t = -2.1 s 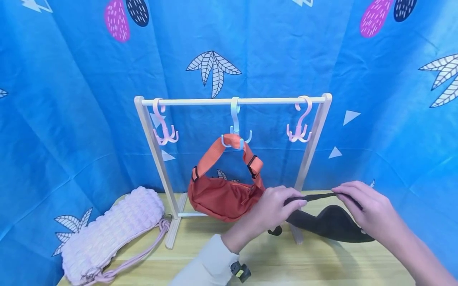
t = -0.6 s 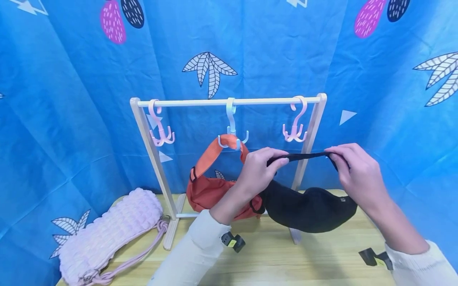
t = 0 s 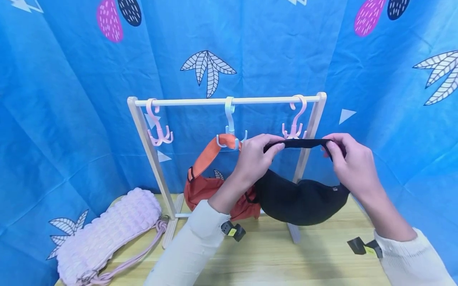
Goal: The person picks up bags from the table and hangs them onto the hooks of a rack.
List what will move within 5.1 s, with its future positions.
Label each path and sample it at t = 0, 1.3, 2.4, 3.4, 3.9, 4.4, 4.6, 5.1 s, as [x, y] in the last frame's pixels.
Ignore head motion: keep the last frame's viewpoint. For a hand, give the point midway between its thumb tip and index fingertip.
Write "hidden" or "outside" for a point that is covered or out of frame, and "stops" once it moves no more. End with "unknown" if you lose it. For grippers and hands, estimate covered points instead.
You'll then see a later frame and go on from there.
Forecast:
black shoulder bag: [301, 199] [301, 188] [297, 197] [289, 204] [287, 205] [286, 204] [286, 205] [279, 205]
left hand: [281, 141] [278, 123] [277, 138] [268, 152] [264, 160] [257, 165] [256, 167] [249, 177]
right hand: [324, 140] [323, 122] [313, 144] [307, 160] [310, 165] [310, 168] [309, 169] [306, 173]

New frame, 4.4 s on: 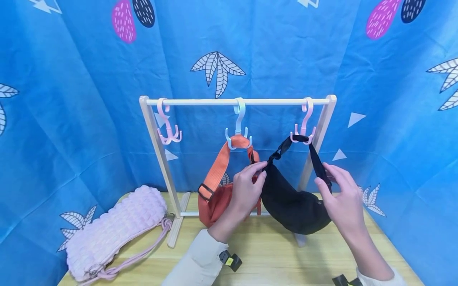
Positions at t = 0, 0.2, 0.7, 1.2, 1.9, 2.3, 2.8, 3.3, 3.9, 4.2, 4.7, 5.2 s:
black shoulder bag: [295, 206] [294, 206] [289, 205] [283, 198] stops
left hand: [264, 166] [263, 169] [256, 178] [247, 185] [232, 194] [222, 198] [208, 204] [194, 210] [177, 220] [169, 223] [158, 230] [144, 239]
right hand: [318, 171] [318, 172] [314, 176] [305, 181] [272, 194] [253, 204] [237, 216] [223, 229] [206, 244] [197, 248] [187, 251] [178, 247]

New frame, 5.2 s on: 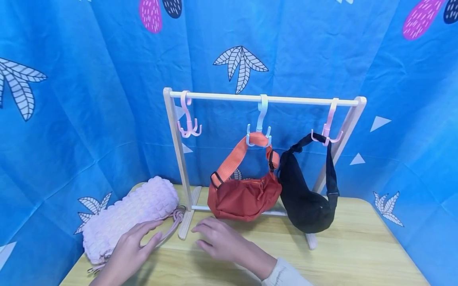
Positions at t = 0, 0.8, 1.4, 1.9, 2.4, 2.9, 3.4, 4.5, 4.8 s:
pink quilted handbag: [131, 217] [131, 217] [131, 217] [131, 217] [131, 217] [131, 217] [132, 220] [142, 229] [141, 233]
left hand: [158, 229] [151, 239] [151, 244] [149, 247] [149, 249] [146, 245] [136, 238] [127, 228] [127, 225]
right hand: [191, 239] [180, 232] [171, 231] [166, 231] [166, 234] [161, 237] [153, 232] [148, 225] [149, 219]

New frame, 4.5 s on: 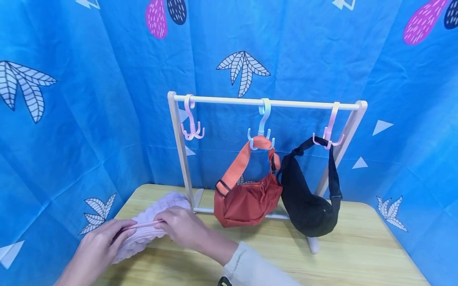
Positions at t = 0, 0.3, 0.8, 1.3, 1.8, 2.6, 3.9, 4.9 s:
pink quilted handbag: [145, 230] [144, 233] [136, 246] [142, 247] [157, 247] [171, 225] [182, 202] [190, 187]
left hand: [130, 228] [130, 226] [128, 214] [128, 206] [136, 194] [153, 171] [171, 140] [179, 123]
right hand: [151, 225] [152, 220] [154, 210] [159, 202] [165, 193] [183, 174] [198, 146] [205, 124]

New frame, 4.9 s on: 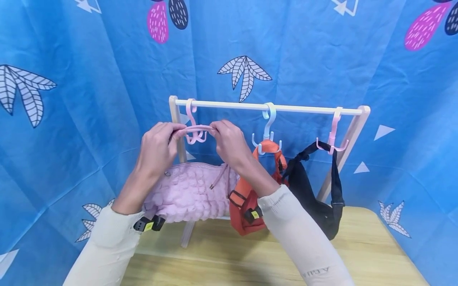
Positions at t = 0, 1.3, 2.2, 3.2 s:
pink quilted handbag: [191, 192] [191, 200] [189, 204] [191, 204]
left hand: [180, 128] [178, 138] [179, 143] [176, 147]
right hand: [207, 129] [203, 140] [201, 145] [210, 150]

